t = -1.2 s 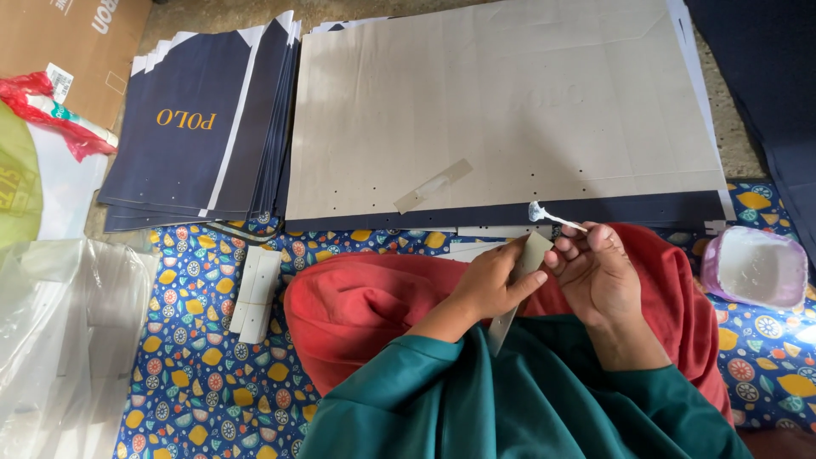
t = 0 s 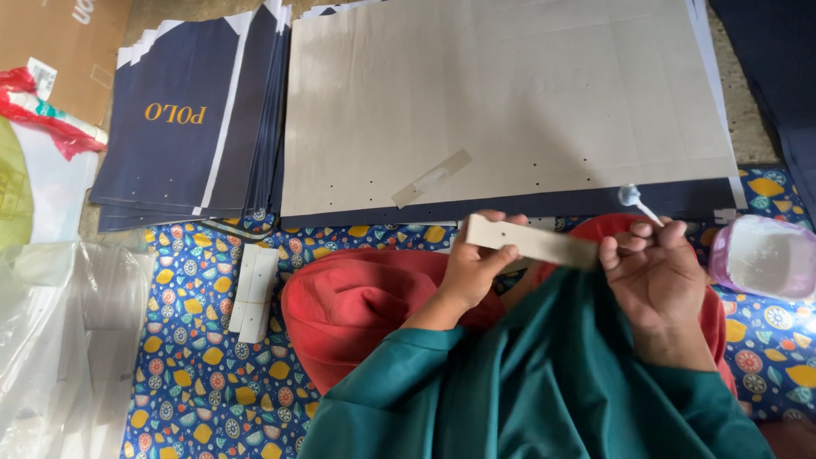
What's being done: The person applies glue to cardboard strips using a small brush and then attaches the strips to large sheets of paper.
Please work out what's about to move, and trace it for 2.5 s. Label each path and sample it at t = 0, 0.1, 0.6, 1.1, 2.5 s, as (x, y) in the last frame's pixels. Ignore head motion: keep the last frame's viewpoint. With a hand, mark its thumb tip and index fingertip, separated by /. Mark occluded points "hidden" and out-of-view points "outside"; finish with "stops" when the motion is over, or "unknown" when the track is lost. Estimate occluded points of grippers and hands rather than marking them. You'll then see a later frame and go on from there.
cardboard strip with holes: (532, 242) (550, 240) (502, 214) (590, 251) (576, 250)
small white glue brush: (645, 210) (657, 225) (607, 311) (643, 270) (579, 281)
left hand: (514, 249)/(502, 222) (523, 250)/(507, 226) (462, 215)/(461, 203) (553, 269)/(553, 241) (534, 266)/(544, 244)
right hand: (677, 222)/(664, 227) (692, 238)/(674, 243) (652, 318)/(638, 319) (680, 285)/(675, 285) (593, 288)/(592, 289)

